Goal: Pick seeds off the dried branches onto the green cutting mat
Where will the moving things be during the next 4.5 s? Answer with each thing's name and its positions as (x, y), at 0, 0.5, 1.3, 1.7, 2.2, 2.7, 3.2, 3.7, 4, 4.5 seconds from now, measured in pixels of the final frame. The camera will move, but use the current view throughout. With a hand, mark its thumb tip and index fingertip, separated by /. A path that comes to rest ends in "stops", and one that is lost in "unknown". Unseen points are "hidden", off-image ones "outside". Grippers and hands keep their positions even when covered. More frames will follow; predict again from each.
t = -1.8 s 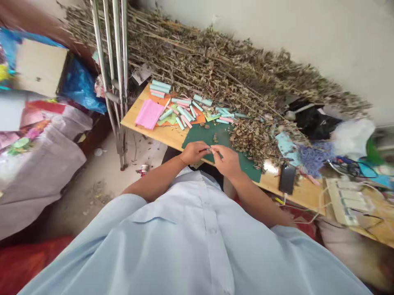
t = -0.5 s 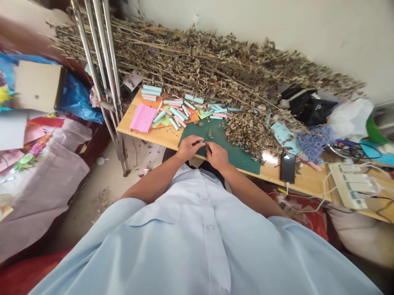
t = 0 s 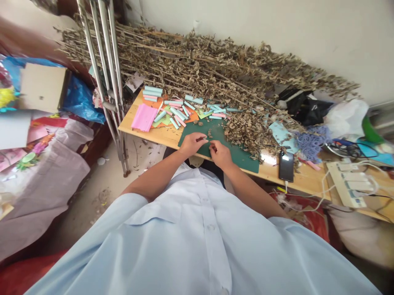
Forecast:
right hand: (211, 149)/(209, 143) (211, 150)/(208, 146) (209, 142)/(206, 137) (210, 142)/(207, 136) (210, 142)/(208, 136) (209, 143)/(206, 137) (209, 145)/(205, 139) (211, 141)/(207, 136) (212, 141)/(210, 135) (211, 146)/(204, 140)

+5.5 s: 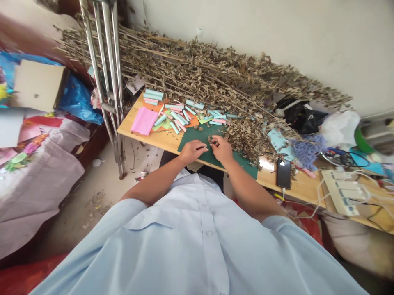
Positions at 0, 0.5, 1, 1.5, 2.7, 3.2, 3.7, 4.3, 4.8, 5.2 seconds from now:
right hand: (212, 144)/(212, 137) (212, 147)/(210, 147) (209, 149)/(206, 149) (210, 148)/(207, 150) (209, 147)/(207, 149) (209, 147)/(207, 150) (210, 147)/(206, 148) (208, 147)/(204, 143) stops

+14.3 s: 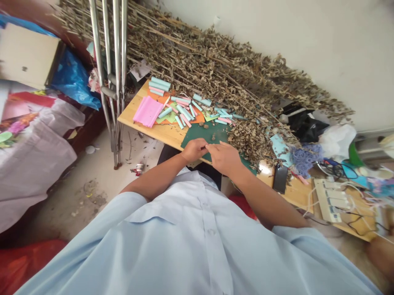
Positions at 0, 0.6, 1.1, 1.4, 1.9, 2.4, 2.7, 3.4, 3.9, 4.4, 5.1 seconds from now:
light blue paper tube: (205, 147) (210, 146) (204, 147) (206, 147) (208, 146) (206, 147) (208, 145) (203, 138) (207, 142) (212, 152) (218, 162)
left hand: (210, 149)/(208, 151) (211, 148)/(208, 149) (208, 147)/(207, 150) (208, 149)/(208, 150) (210, 148)/(208, 150) (209, 149)/(210, 150) (211, 149)/(210, 150) (204, 132)/(203, 132) (209, 136)/(206, 137) (217, 145)/(210, 142) (226, 159)/(222, 141)
right hand: (212, 153)/(206, 147) (215, 147)/(214, 144) (210, 155)/(207, 153) (207, 157)/(204, 154) (215, 152)/(208, 147) (213, 151)/(206, 148) (216, 148)/(211, 145) (216, 146)/(214, 147) (214, 147)/(211, 142) (212, 162)/(220, 146) (209, 174)/(230, 150)

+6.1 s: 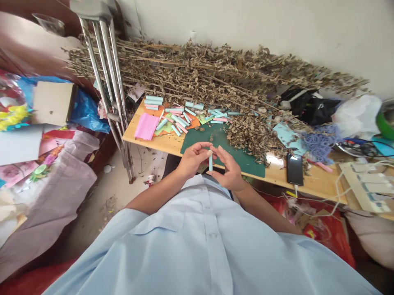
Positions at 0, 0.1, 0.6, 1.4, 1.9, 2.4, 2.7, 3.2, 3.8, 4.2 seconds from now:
light blue paper tube: (211, 161) (210, 162) (215, 153) (215, 156) (214, 156) (213, 156) stops
left hand: (212, 151)/(213, 146) (212, 151)/(213, 147) (207, 151)/(207, 147) (216, 160)/(214, 153) (214, 157)/(211, 153) (214, 158)/(211, 155) (214, 158)/(210, 155) (211, 157)/(208, 155) (207, 156)/(206, 153) (211, 162)/(211, 157)
right hand: (208, 173)/(219, 147) (208, 172)/(217, 148) (223, 159)/(222, 152) (222, 157)/(220, 155) (221, 157)/(218, 156) (219, 159)/(219, 156) (216, 160)/(217, 157) (216, 161)/(217, 157) (213, 162)/(214, 158) (210, 159)/(210, 156)

